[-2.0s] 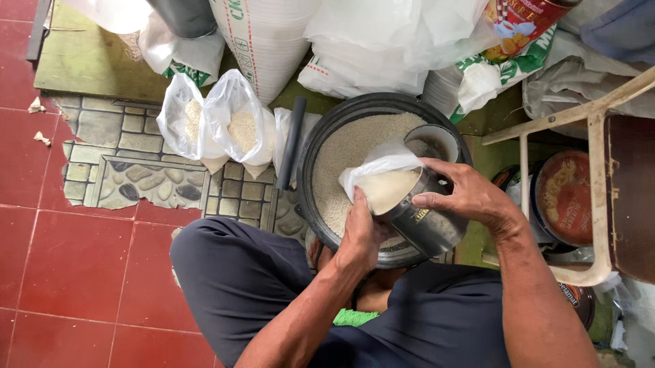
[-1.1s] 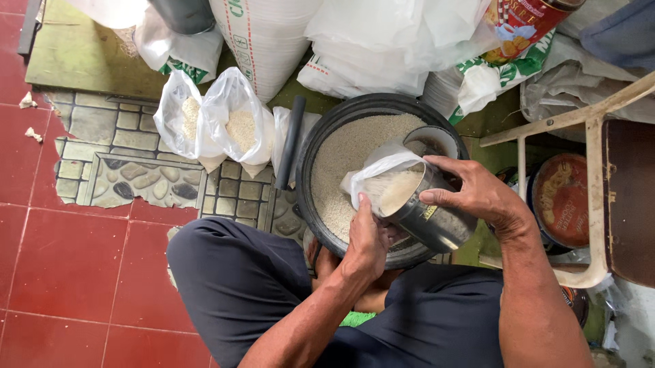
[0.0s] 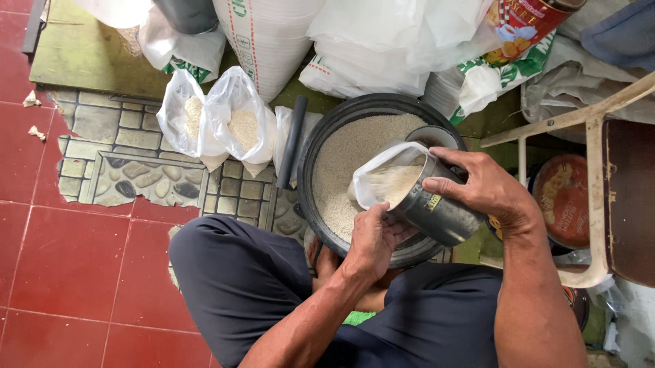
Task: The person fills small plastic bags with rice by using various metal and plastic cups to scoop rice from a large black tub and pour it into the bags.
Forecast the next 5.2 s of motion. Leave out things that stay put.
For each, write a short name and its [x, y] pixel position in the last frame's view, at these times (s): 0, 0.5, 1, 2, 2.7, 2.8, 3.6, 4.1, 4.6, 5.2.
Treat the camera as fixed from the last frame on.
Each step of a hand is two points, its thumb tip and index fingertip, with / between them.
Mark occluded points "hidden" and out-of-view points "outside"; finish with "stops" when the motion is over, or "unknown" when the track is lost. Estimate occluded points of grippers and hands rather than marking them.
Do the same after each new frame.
large steel measuring cup: [434, 201] [439, 202] [439, 197] [433, 174] [463, 149] [464, 146] [480, 135] [485, 133] stops
left hand: [385, 199]/[405, 204] [394, 201]/[413, 203] [393, 202]/[412, 204] [405, 204]/[414, 204] [380, 198]/[387, 205] [379, 198]/[387, 205] [378, 201]/[387, 208] [377, 204]/[388, 214] stops
right hand: [425, 184]/[428, 152] [429, 183]/[435, 151] [428, 181]/[436, 147] [415, 181]/[462, 153] [429, 162]/[492, 130] [430, 161]/[492, 130] [440, 152]/[511, 123] [439, 157]/[514, 123] stops

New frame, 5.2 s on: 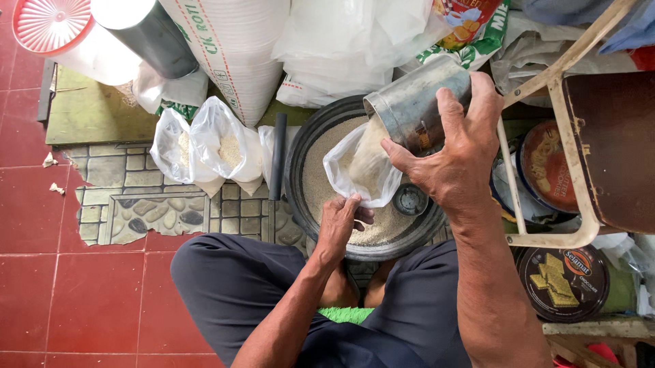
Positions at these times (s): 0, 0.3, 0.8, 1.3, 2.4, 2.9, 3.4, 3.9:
large steel measuring cup: [418, 104] [420, 103] [415, 104] [409, 105] [414, 105] [417, 99] [416, 109] [401, 122]
clear plastic rice bag: [360, 167] [360, 167] [361, 169] [360, 171] [359, 170] [360, 168] [358, 174] [353, 178]
right hand: [386, 140]/[440, 94] [385, 139]/[442, 92] [381, 141]/[438, 97] [373, 145]/[431, 99] [378, 140]/[433, 97] [379, 131]/[435, 92] [377, 149]/[429, 103] [377, 169]/[412, 122]

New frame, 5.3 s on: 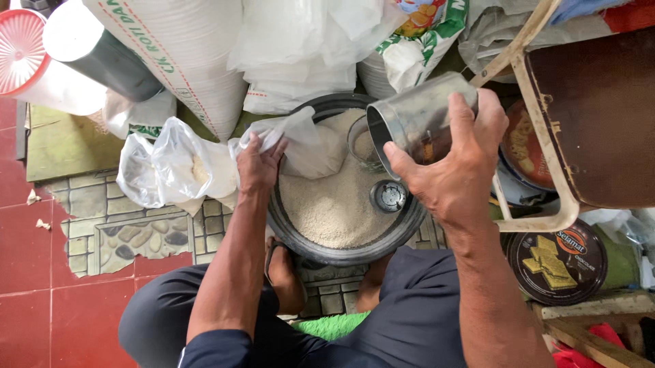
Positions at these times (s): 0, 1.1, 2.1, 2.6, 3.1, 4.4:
large steel measuring cup: [422, 121] [288, 185] [295, 185] [305, 190] stops
green and white enamel mug: [364, 143] [375, 140] [384, 142] [393, 138] [372, 148] [377, 177]
small metal measuring cup: [389, 196] [389, 196] [389, 196] [389, 199] [329, 226] [339, 221]
left hand: [253, 133]/[260, 133] [280, 189]/[288, 198] [292, 192]/[312, 202] [385, 209]/[379, 204] [321, 235]/[315, 230] [340, 229]/[335, 228]
right hand: [386, 149]/[450, 96] [394, 162]/[405, 159] [400, 150]/[411, 152] [408, 146]/[412, 151] [373, 190]/[380, 189] [404, 181]/[420, 188]

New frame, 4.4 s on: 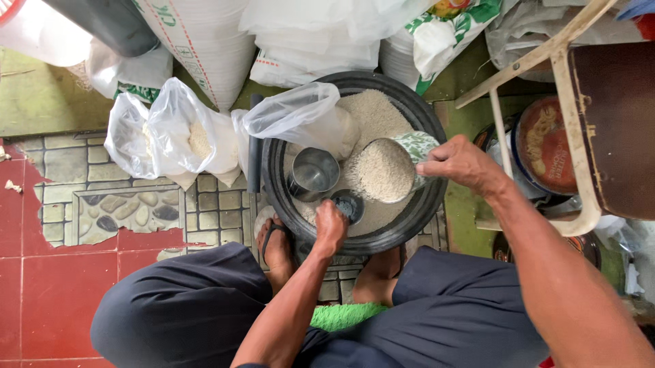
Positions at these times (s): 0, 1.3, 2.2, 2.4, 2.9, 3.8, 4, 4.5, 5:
large steel measuring cup: [314, 173] [314, 173] [314, 173] [314, 173] [333, 189] [307, 175] [309, 176] stops
green and white enamel mug: [397, 166] [436, 159] [438, 156] [439, 153] [436, 151] [451, 143] [446, 145] [454, 141] [450, 140]
small metal measuring cup: [347, 208] [374, 187] stops
left hand: [343, 215]/[337, 214] [308, 185]/[300, 195] [340, 222]/[343, 206] [308, 184]/[290, 187] [320, 199]/[315, 193] [290, 190]/[289, 185] [293, 190]/[291, 187] [271, 189]/[266, 185] [288, 211]/[271, 187]
right hand: [423, 172]/[439, 181] [449, 170]/[465, 184] [441, 164]/[462, 185] [440, 161]/[461, 181] [436, 161]/[459, 180] [444, 161]/[467, 182] [439, 165]/[459, 182] [444, 159]/[462, 177] [440, 165]/[462, 180]

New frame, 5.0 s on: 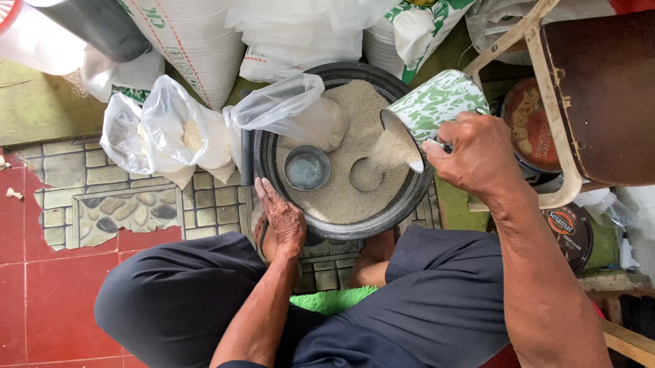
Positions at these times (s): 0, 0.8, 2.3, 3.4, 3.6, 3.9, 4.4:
green and white enamel mug: [433, 114] [434, 115] [429, 114] [391, 125] [386, 123] stops
left hand: [284, 202]/[267, 179] [286, 198]/[268, 175] [281, 199]/[264, 180] [350, 193]/[341, 171] [273, 187]/[268, 178] [240, 177]/[234, 184] [249, 174]/[247, 181]
right hand: [425, 140]/[446, 152] [420, 143]/[443, 154] [418, 144]/[438, 160] [398, 121]/[412, 129] [397, 127]/[407, 133] [404, 121]/[409, 131] [411, 128]/[410, 128]

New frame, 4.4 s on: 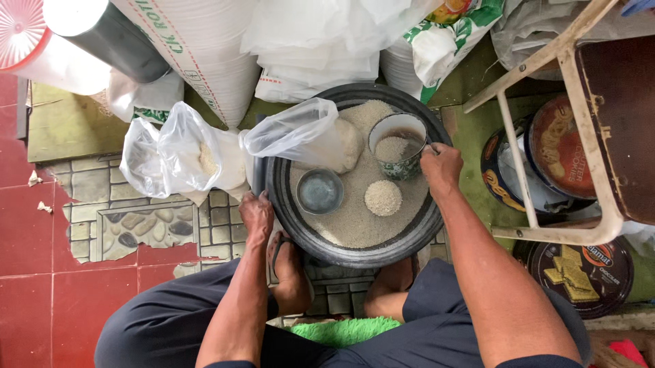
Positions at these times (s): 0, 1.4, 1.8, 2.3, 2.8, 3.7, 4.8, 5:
large steel measuring cup: [319, 192] [319, 192] [319, 192] [319, 192] [319, 192] [319, 192] [324, 188] [335, 200]
small metal measuring cup: [383, 198] [383, 198] [383, 198] [383, 198] [379, 195] [359, 201] [399, 179] [394, 180]
dark gray leveling pipe: [259, 166] [370, 210] [359, 199] [244, 140] [251, 155] stops
left hand: [262, 193]/[259, 199] [332, 229]/[325, 228] [322, 232]/[319, 226] [269, 195]/[271, 193] [266, 195]/[258, 195] [341, 180]/[354, 176] [306, 190]/[307, 188] [319, 210]/[319, 205]
right hand: [427, 148]/[427, 147] [409, 196]/[422, 190] [396, 175]/[399, 185] [427, 137]/[418, 147] [374, 210]/[394, 186] [358, 227]/[364, 182] [416, 180]/[418, 167] [410, 178]/[418, 166]

